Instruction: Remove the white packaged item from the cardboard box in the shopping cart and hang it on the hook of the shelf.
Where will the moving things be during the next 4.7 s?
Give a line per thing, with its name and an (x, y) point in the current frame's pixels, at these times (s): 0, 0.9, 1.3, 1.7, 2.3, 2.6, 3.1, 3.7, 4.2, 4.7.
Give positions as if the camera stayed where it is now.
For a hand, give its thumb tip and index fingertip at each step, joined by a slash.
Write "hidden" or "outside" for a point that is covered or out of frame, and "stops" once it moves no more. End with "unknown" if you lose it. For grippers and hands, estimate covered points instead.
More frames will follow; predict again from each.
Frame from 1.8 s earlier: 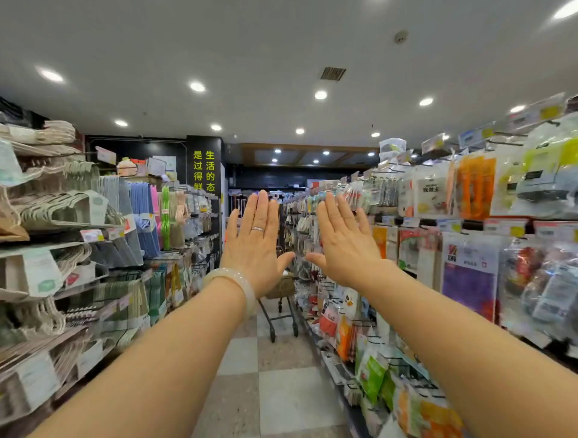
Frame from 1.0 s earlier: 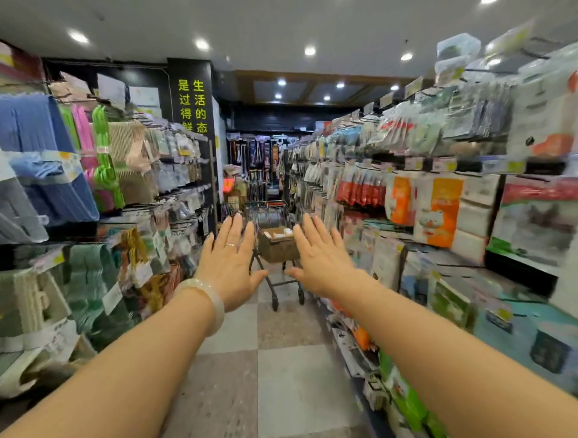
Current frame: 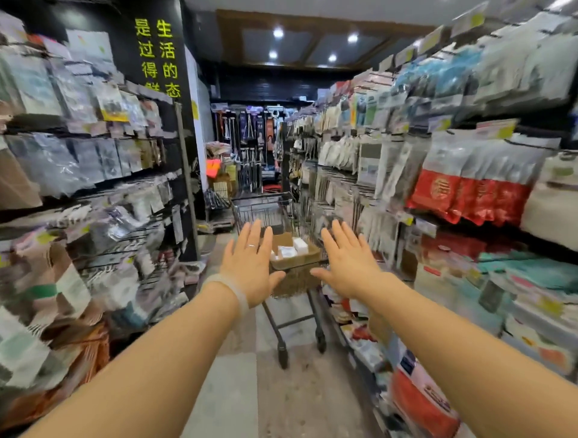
white magic sponge pack: (300, 246) (300, 246) (300, 246) (300, 246) (301, 239) (297, 218) (317, 180) (363, 142) (392, 134) (437, 82)
left hand: (285, 265)/(269, 222) (285, 218)/(281, 206) (291, 233)/(284, 226) (289, 244)/(283, 242) (292, 240)/(286, 240) (298, 215)/(296, 218) (321, 179)/(319, 180) (364, 146)/(369, 142) (383, 130)/(403, 134) (441, 66)/(469, 71)
right hand: (309, 264)/(322, 223) (299, 220)/(306, 209) (298, 232)/(301, 225) (295, 243)/(300, 235) (300, 241)/(306, 233) (295, 219)/(302, 208) (315, 188)/(321, 173) (355, 157)/(360, 136) (386, 159)/(394, 128) (441, 113)/(431, 74)

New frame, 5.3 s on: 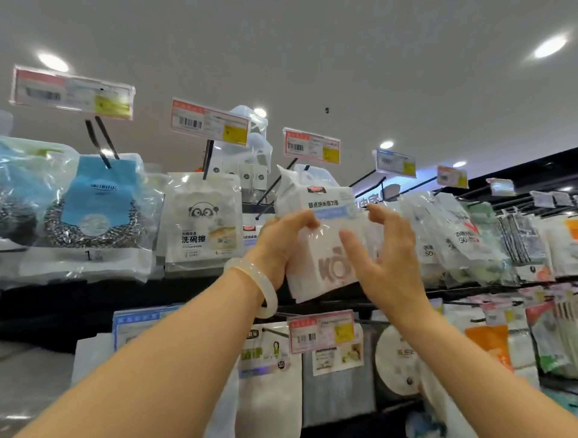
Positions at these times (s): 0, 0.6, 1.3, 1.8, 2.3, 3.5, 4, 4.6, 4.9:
white magic sponge pack: (321, 239) (319, 224) (307, 230) (283, 238) (268, 241) hidden hidden hidden hidden
left hand: (318, 224)/(313, 218) (306, 210)/(310, 208) (293, 209)/(294, 213) (268, 237)/(252, 215) (271, 255)/(260, 242) unknown
right hand: (338, 229)/(360, 204) (329, 174)/(329, 170) (311, 192)/(311, 179) (286, 232)/(290, 199) (277, 270)/(269, 247) unknown

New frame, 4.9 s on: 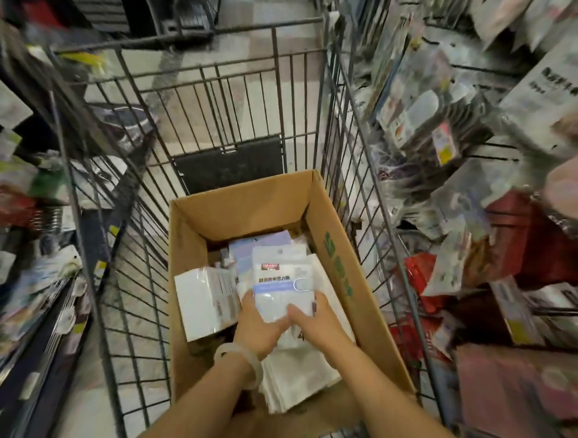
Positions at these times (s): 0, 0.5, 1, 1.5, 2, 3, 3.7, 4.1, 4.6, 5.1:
white magic sponge pack: (284, 296) (317, 253) hidden hidden hidden hidden hidden hidden hidden hidden
left hand: (297, 314)/(280, 284) (328, 296)/(283, 236) unknown
right hand: (289, 306)/(298, 290) (331, 272)/(363, 255) unknown

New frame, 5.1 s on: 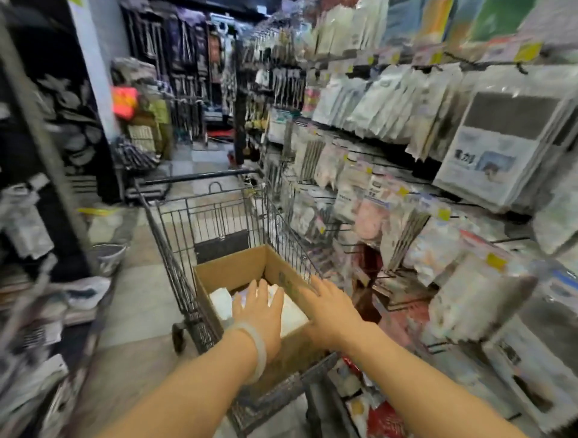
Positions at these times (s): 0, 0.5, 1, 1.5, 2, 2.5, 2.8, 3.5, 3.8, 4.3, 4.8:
white magic sponge pack: (222, 303) (222, 303) (225, 307) (235, 292) (259, 301) (260, 296) (275, 276) (543, 283) hidden hidden hidden
left hand: (276, 330)/(280, 281) (234, 309)/(228, 283) (233, 311)/(213, 290) (226, 299)/(216, 280) (260, 301)/(246, 293) (263, 288)/(244, 279) (276, 275)/(258, 260) (542, 299)/(538, 207) unknown
right hand: (300, 323)/(297, 283) (250, 313)/(249, 291) (230, 319)/(222, 282) (239, 302)/(241, 266) (275, 291)/(274, 288) (263, 284)/(266, 282) (275, 265)/(283, 251) (565, 274)/outside unknown

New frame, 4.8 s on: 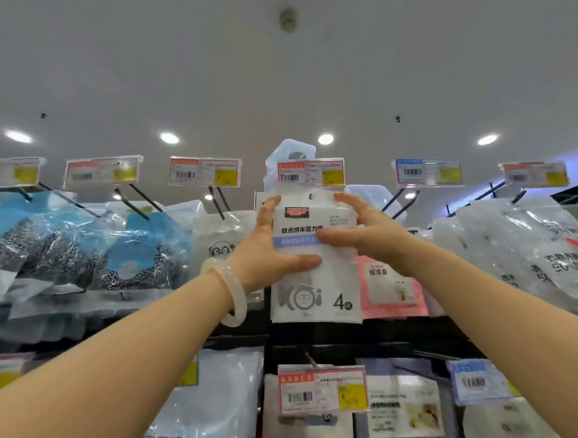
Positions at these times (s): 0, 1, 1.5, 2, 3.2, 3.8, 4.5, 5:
white magic sponge pack: (315, 257) (306, 270) stops
left hand: (318, 260)/(283, 190) (306, 267)/(284, 225) (300, 308)/(294, 241) outside/(125, 393) unknown
right hand: (317, 234)/(329, 193) (307, 261)/(302, 238) (325, 292)/(315, 245) outside/(173, 375) unknown

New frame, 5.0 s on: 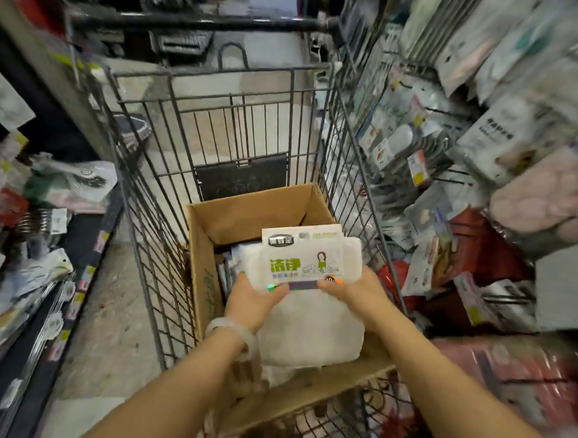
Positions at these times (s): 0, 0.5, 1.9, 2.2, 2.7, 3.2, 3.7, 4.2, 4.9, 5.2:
white cleaning cloth pack with green label: (305, 298) outside hidden hidden hidden hidden hidden hidden hidden hidden
left hand: (286, 287)/(279, 267) outside unknown

